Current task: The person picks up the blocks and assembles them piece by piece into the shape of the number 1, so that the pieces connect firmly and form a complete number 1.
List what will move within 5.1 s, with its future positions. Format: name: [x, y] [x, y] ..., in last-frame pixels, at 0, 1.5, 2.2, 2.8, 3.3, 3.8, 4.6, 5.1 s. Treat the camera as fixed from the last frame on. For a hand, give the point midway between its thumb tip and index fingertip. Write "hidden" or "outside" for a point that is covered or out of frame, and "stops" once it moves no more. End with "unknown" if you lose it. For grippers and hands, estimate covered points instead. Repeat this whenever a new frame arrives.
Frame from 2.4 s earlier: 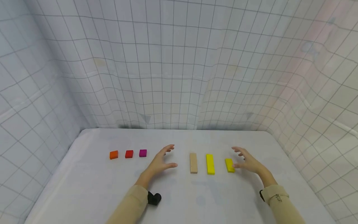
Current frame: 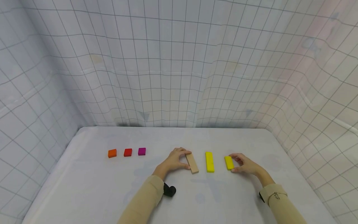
long natural wood block: [192, 163] [192, 165] [191, 166] [187, 166] [182, 173] [179, 181] [177, 186] [177, 188]
left hand: [186, 159] [181, 160] [179, 163] [175, 165] [170, 172] [167, 181] [166, 186] [165, 189]

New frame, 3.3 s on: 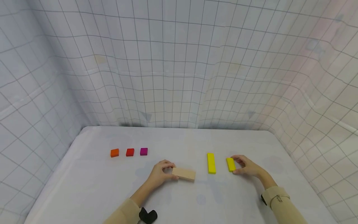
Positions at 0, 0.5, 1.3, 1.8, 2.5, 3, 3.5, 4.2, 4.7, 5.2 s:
long natural wood block: [184, 174] [181, 182] [179, 187] [179, 189] stops
short yellow block: [231, 164] [231, 164] [231, 164] [231, 164] [231, 164] [229, 161] [219, 157] [199, 161] [187, 166] [182, 172]
left hand: [172, 173] [169, 181] [167, 187] [167, 190] stops
right hand: [226, 164] [226, 164] [226, 164] [226, 164] [226, 164] [225, 161] [214, 157] [194, 161] [182, 166] [177, 172]

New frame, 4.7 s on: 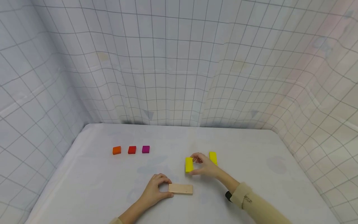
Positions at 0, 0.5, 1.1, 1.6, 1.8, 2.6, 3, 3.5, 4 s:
short yellow block: [189, 165] [184, 170] [183, 173] [183, 174] [183, 175] stops
right hand: [184, 165] [179, 170] [178, 173] [179, 169] [179, 171] [178, 173] [178, 173] [185, 163] [203, 153]

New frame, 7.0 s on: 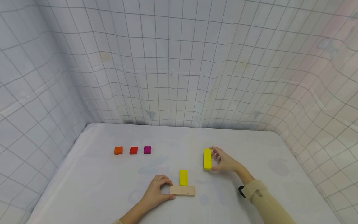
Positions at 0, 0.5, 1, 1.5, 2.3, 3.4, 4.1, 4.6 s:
long yellow block: [208, 159] [193, 156] [185, 156] [184, 157] stops
right hand: [204, 158] [190, 155] [181, 155] [180, 157] [180, 155] [179, 155] [189, 158] [191, 174]

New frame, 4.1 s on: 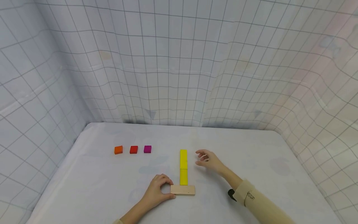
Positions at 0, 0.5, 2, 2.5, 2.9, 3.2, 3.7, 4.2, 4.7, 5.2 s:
left hand: [170, 191] [169, 191] [170, 191] [164, 182] [146, 165] [127, 154] [115, 149] stops
right hand: [189, 158] [191, 173] [187, 190] [187, 190] unknown

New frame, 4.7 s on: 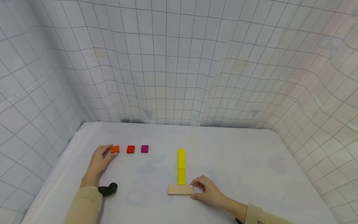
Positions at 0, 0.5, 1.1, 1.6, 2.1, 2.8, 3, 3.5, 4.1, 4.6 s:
small orange square block: [115, 149] [115, 149] [115, 149] [125, 142] [140, 139] [162, 139] [167, 139] [175, 142] [179, 145] [181, 146]
left hand: [110, 149] [109, 150] [110, 149] [119, 142] [134, 140] [156, 139] [161, 139] [169, 143] [173, 145] [174, 145]

